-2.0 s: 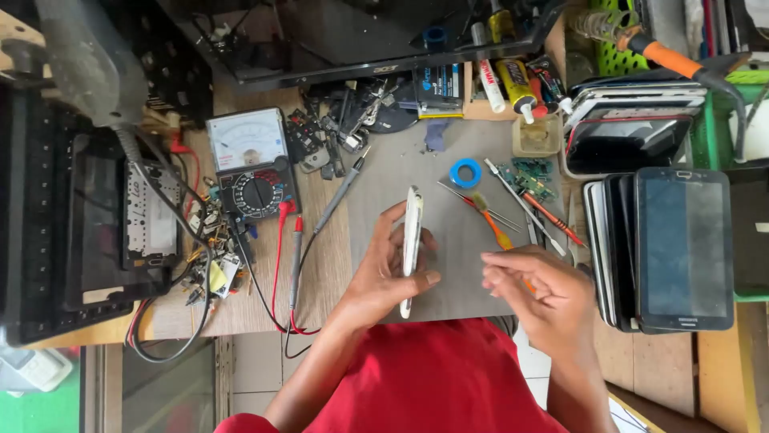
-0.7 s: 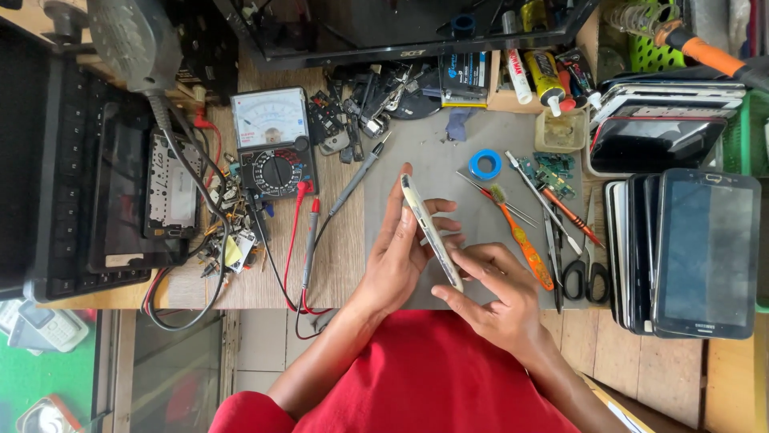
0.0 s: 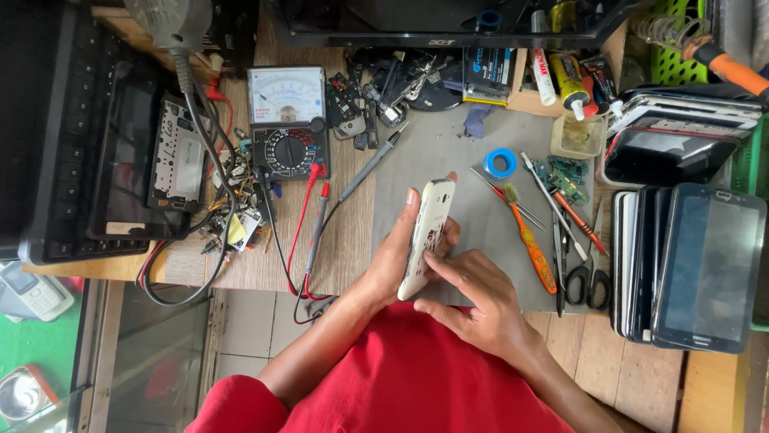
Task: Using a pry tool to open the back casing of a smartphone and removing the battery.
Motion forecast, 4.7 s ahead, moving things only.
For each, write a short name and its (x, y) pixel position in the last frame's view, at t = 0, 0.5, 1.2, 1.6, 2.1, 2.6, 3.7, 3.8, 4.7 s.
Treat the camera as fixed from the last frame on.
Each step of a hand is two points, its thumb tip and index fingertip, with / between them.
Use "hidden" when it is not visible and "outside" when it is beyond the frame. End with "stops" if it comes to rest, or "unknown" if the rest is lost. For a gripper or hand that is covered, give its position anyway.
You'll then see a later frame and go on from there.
white smartphone: (427, 238) (420, 263) (421, 251) (419, 235) (432, 234) (443, 238) (431, 233) stops
long metal pry tool: (554, 206) (554, 206) (554, 206) (554, 206) (554, 206) (561, 208) (631, 240) (594, 245) (540, 217)
orange toothbrush: (530, 239) (530, 239) (525, 223) (543, 201) (554, 198) stops
left hand: (402, 175)/(470, 228) (441, 266)/(456, 236) (443, 249)/(446, 224) (420, 226)/(414, 249) (442, 241)/(441, 229) (444, 252)/(475, 218) (460, 239)/(468, 226) stops
right hand: (418, 297)/(424, 254) (469, 243)/(492, 258) (506, 211)/(514, 213) (538, 223)/(536, 220) (581, 222)/(574, 209) (556, 222)/(562, 216) (544, 240)/(550, 234) (516, 240)/(525, 235) (493, 235)/(490, 229)

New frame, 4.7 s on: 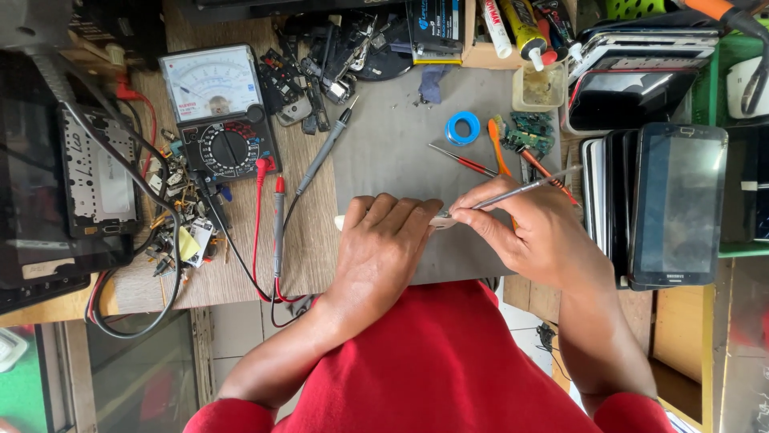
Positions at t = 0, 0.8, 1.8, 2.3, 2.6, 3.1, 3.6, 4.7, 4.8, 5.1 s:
long metal pry tool: (511, 192) (484, 129) (537, 215) (504, 130) (506, 126) (573, 217) (557, 218) (529, 224) (523, 235) (546, 177)
left hand: (429, 221)/(436, 208) (424, 220)/(438, 221) (452, 212)/(439, 226) (446, 207)/(445, 225) (436, 216)/(444, 223) (438, 223)/(445, 221) stops
right hand: (464, 211)/(460, 205) (455, 187)/(452, 182) (474, 222)/(476, 213) (468, 186)/(464, 181) (468, 181)/(465, 177) (497, 212)/(506, 207) (481, 216)/(492, 208) (486, 215)/(482, 209) (482, 222)/(476, 220) (490, 202)/(493, 190)

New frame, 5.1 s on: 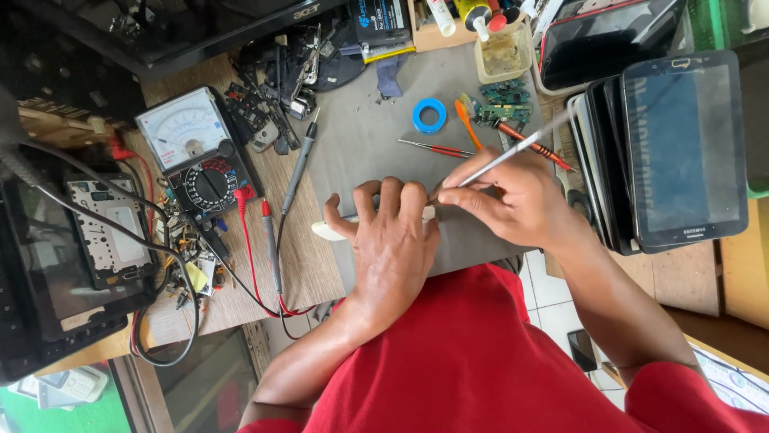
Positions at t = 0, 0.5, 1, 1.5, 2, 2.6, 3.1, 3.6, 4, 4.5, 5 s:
white smartphone: (375, 223) (372, 218) (369, 216) (363, 210) (392, 212) (376, 218) (382, 210) (374, 218) (373, 212) (368, 211) (374, 207)
long metal pry tool: (505, 155) (543, 146) (468, 142) (437, 175) (437, 175) (437, 175) (437, 175) (437, 175) (439, 177) (456, 151) (497, 232)
left hand: (419, 218)/(416, 214) (421, 220)/(405, 203) (424, 223)/(415, 183) (407, 220)/(338, 183) (433, 227)/(357, 204) (354, 207)/(331, 222) (391, 217)/(346, 215) (418, 218)/(337, 216) (414, 208)/(337, 196) (406, 206)/(351, 198) (412, 196)/(355, 199)
right hand: (449, 193)/(447, 181) (459, 174)/(458, 164) (460, 192)/(457, 181) (428, 255)/(421, 173) (440, 230)/(420, 204) (410, 227)/(388, 201) (422, 218)/(407, 190) (436, 199)/(410, 185) (446, 203)/(447, 187) (476, 195)/(471, 178) (429, 221)/(454, 211)

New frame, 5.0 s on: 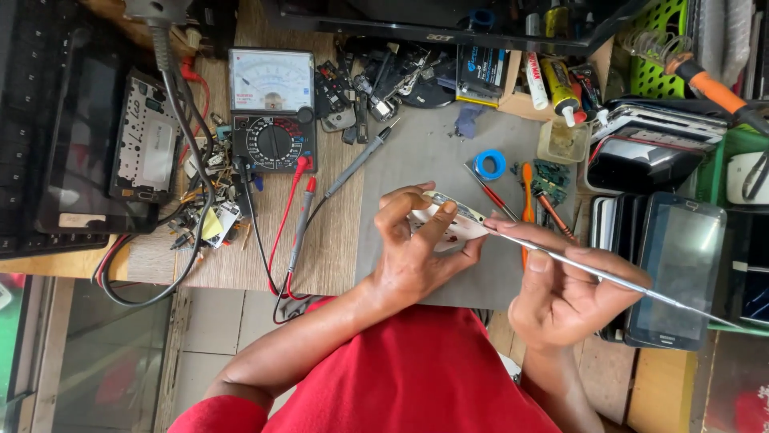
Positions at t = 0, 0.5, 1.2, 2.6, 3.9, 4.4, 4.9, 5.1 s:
white smartphone: (451, 223) (452, 222) (449, 223) (429, 203) (462, 228) (470, 234) (468, 235) (461, 234)
long metal pry tool: (613, 278) (599, 288) (620, 199) (568, 208) (586, 227) (570, 220) (573, 229) (572, 230)
left hand: (477, 226)/(451, 209) (477, 226)/(451, 209) (483, 229)/(468, 220) (462, 203)/(429, 183) (468, 235)/(415, 212) (470, 240)/(461, 207) (477, 245)/(445, 189) (483, 250)/(439, 192)
right hand: (538, 251)/(573, 250) (533, 254)/(563, 258) (543, 216)/(569, 205) (532, 217)/(542, 201) (564, 230)/(577, 216) (569, 225)/(572, 211) (569, 233)/(574, 218) (566, 235)/(572, 218)

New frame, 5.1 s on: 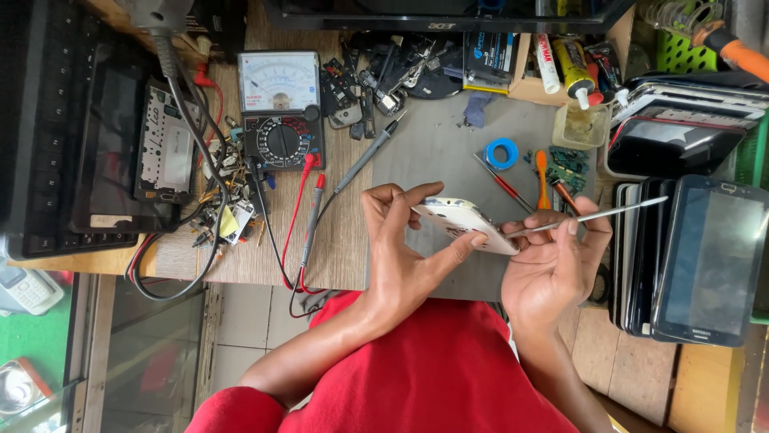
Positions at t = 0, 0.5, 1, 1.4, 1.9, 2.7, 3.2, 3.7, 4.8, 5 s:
white smartphone: (465, 225) (465, 229) (466, 227) (464, 228) (459, 225) (483, 229) (482, 229) (483, 226) (466, 215) (468, 211)
long metal pry tool: (585, 218) (582, 222) (591, 232) (587, 227) (581, 229) (639, 279) (634, 291) (637, 206) (561, 156) (589, 162)
left hand: (484, 240)/(439, 183) (478, 235)/(448, 189) (433, 198)/(440, 175) (439, 202)/(416, 191) (423, 190)/(394, 211) (470, 200)/(443, 222) (474, 202)/(444, 223) (469, 196)/(441, 219) (454, 195)/(412, 196) (446, 187)/(407, 195)
right hand: (578, 223)/(585, 206) (566, 227)/(582, 209) (557, 230)/(582, 212) (566, 230)/(586, 210) (555, 232)/(578, 212) (581, 248)/(600, 249) (553, 259)/(580, 239) (565, 217)/(593, 199) (521, 178)/(529, 160) (545, 179)/(556, 160)

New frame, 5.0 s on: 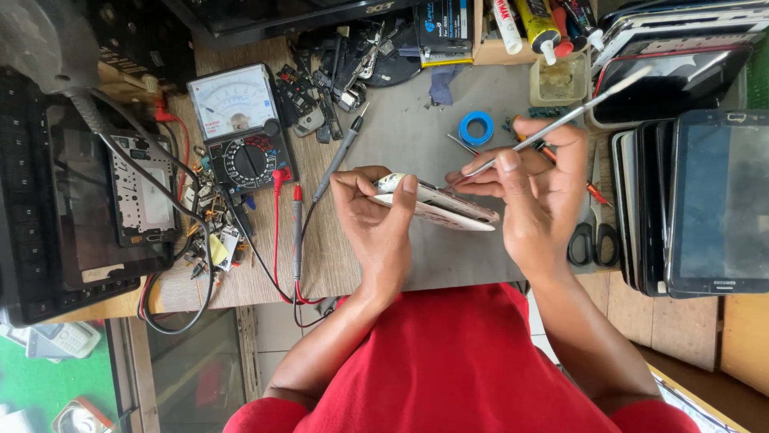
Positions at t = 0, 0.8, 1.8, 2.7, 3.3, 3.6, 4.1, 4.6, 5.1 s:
white smartphone: (435, 202) (426, 200) (428, 200) (428, 211) (410, 215) (409, 222) (417, 233) (426, 243) (426, 243)
long metal pry tool: (549, 127) (508, 201) (496, 189) (496, 189) (496, 189) (496, 193) (558, 182) (531, 254) (536, 273)
left hand: (406, 181)/(370, 197) (380, 190)/(360, 180) (374, 185)/(393, 178) (446, 267)/(392, 130) (410, 242)/(383, 144) (411, 250)/(384, 154) (398, 223)/(411, 172) (430, 236)/(430, 178) (432, 234)/(430, 176)
right hand: (504, 156)/(516, 131) (488, 238)/(492, 198) (483, 230)/(481, 224) (481, 238)/(468, 220) (507, 225)/(520, 198) (513, 239)/(511, 207) (525, 232)/(525, 215) (477, 260)/(485, 254) (473, 273)/(480, 268)

